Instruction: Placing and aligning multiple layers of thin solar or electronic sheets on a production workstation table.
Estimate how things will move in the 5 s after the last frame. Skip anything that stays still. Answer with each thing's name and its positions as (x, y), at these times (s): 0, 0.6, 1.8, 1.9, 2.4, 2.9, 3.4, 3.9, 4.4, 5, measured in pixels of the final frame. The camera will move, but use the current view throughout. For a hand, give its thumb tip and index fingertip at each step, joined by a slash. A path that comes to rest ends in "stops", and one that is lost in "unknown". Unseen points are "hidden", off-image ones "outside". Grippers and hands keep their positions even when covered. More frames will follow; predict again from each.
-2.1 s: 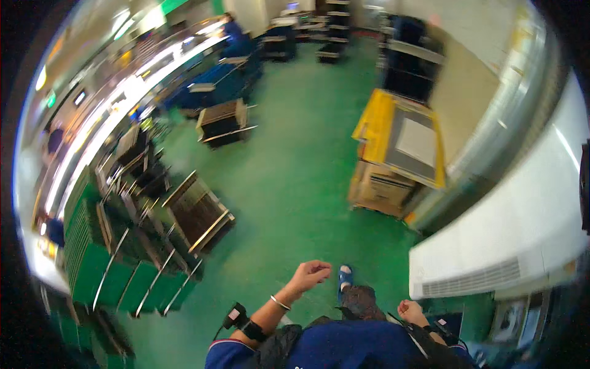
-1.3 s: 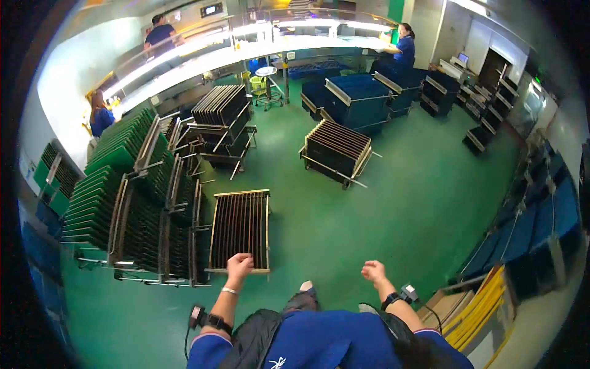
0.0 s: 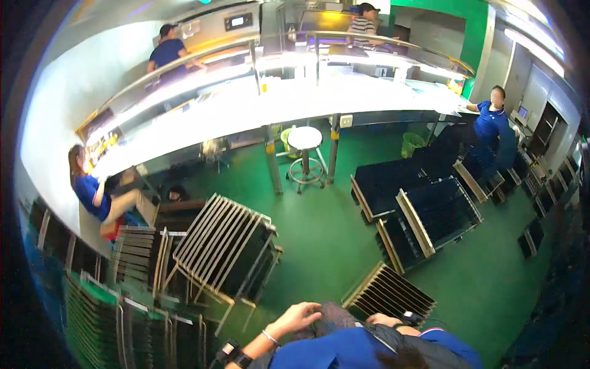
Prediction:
large blue panel with black grid film: hidden (344, 49) (344, 49) (346, 50) (348, 66) (333, 95) (301, 93) (253, 85) (238, 107) (264, 94)
transparent film with black pattern: hidden hidden hidden hidden (348, 74) (325, 100) (297, 93) (250, 86) (228, 109) hidden
left hand: (319, 316)/(317, 306) (313, 187)/(307, 187) (305, 113)/(302, 115) (298, 112)/(295, 115) (311, 102)/(312, 106) (320, 116)/(322, 119) (289, 122)/(287, 124) (234, 123)/(232, 123) (201, 132)/(192, 132) (247, 121)/(237, 119)
right hand: (370, 326)/(366, 323) (356, 204)/(354, 204) (354, 57)/(354, 65) (349, 57)/(349, 59) (361, 92)/(366, 92) (339, 137)/(340, 137) (375, 160)/(376, 164) (340, 136)/(345, 137) (345, 148)/(348, 148) (348, 160)/(350, 160)

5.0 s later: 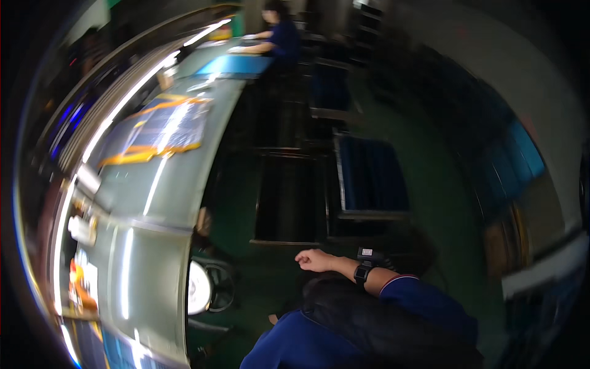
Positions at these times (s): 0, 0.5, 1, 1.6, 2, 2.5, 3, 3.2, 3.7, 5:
large blue panel with black grid film: (127, 352) (127, 352) (127, 352) (127, 352) outside outside outside outside outside outside
plain blue panel: hidden hidden hidden (370, 117) (192, 205) (157, 266) (158, 265) (158, 271) (150, 275) (151, 264)
left hand: outside (201, 283)/(193, 281) (258, 311)/(250, 312) (250, 323)/(244, 323) outside (192, 356)/(178, 363) (200, 364)/(185, 368) outside (155, 340)/(147, 339) outside
right hand: (303, 265)/(298, 258) (392, 189)/(391, 188) (376, 183)/(377, 184) (400, 127)/(399, 127) (228, 207)/(225, 207) (180, 272)/(178, 272) (180, 276)/(186, 285) (180, 281)/(189, 291) (156, 281)/(158, 288) (173, 363)/(166, 366)

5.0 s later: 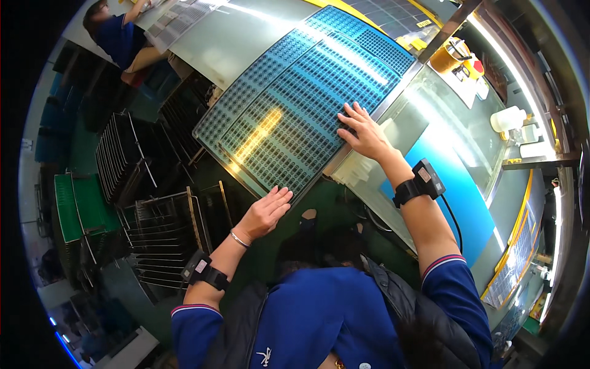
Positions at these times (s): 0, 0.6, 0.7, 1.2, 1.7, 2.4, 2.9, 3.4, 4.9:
transparent film with black pattern: (304, 118) (308, 93) (301, 35) (438, 208) (454, 217) (453, 205) (460, 207) (470, 221) (467, 219)
left hand: (283, 208)/(288, 203) (320, 180)/(324, 163) (316, 156)/(319, 136) (328, 166)/(342, 174) (373, 188)/(381, 167) (373, 184)/(399, 175) (376, 186)/(402, 174) (361, 182)/(390, 171) (413, 135)/(419, 119)
right hand: (340, 136)/(338, 117) (333, 114)/(328, 114) (343, 38)/(329, 37) (392, 246)/(391, 235) (447, 286)/(444, 284) (463, 275)/(465, 272) (465, 278)/(468, 275) (484, 236)/(491, 228) (457, 257)/(480, 244)

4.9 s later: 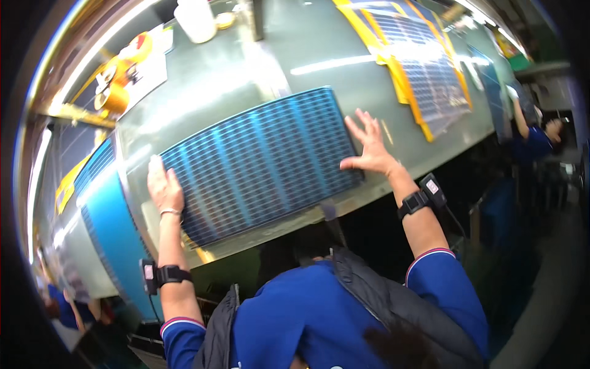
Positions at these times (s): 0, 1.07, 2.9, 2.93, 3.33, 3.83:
plain blue panel: (258, 166) (262, 165) (237, 198) (244, 194) stops
plain blue panel: (118, 240) (118, 240) (135, 273) (133, 278) (150, 238) (158, 250)
transparent film with black pattern: hidden hidden hidden hidden (147, 247) (160, 245)
left hand: (172, 169)/(160, 156) (189, 221)/(185, 221) (194, 312)/(186, 303) (190, 316)/(182, 309) (149, 318)/(147, 311) (223, 313)/(213, 301)
right hand: (342, 162)/(349, 118) (361, 193)/(371, 168) (239, 227)/(233, 211) (233, 231)/(227, 216) (186, 270)/(181, 266) (198, 256)/(195, 253)

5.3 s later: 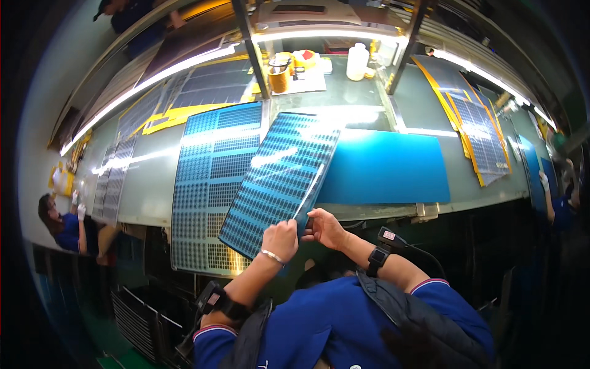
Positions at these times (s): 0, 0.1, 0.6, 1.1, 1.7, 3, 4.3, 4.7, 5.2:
plain blue panel: (282, 183) (295, 187) (430, 213) (501, 352) (477, 354) (473, 345) hidden hidden hidden
transparent film with black pattern: (278, 183) (284, 181) (292, 163) (310, 171) (319, 166) (301, 125) (246, 150) (356, 184) (361, 213)
left hand: (292, 232)/(290, 231) (298, 218)/(294, 220) (246, 175)/(241, 182) (282, 186)/(277, 186) (299, 170)/(289, 166) (275, 152)/(263, 146) (275, 117)/(282, 102) (320, 232)/(332, 225) (298, 241)/(294, 239)
right hand: (307, 212)/(302, 214) (312, 201)/(307, 202) (450, 241)/(449, 231) (487, 366)/(495, 364) (466, 364)/(473, 362) (472, 353)/(474, 349) (462, 315)/(466, 314) (454, 234)/(433, 230) (440, 222)/(438, 216)

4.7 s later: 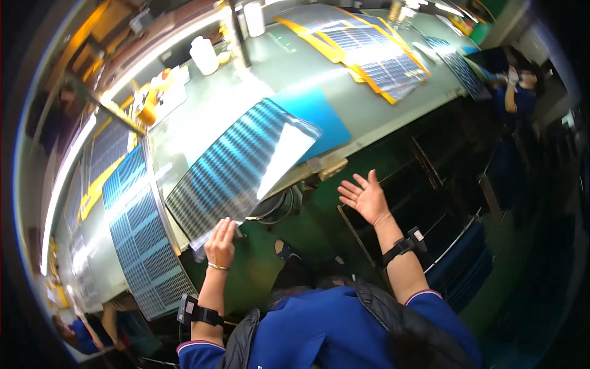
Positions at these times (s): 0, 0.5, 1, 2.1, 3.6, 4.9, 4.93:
transparent film with black pattern: (238, 171) (261, 196) (259, 146) (259, 146) (261, 145) stops
left hand: (225, 232)/(232, 221) (214, 248)/(212, 248) (208, 205)/(205, 184) (212, 210)/(205, 182) (217, 173)/(206, 158) (204, 180)/(187, 173) (209, 190)/(192, 181)
right hand: (375, 172)/(354, 176) (354, 165)/(352, 160) (355, 117)/(354, 111) (355, 117)/(354, 112) (315, 99)/(314, 87) (332, 133)/(332, 108) (338, 145)/(336, 117)

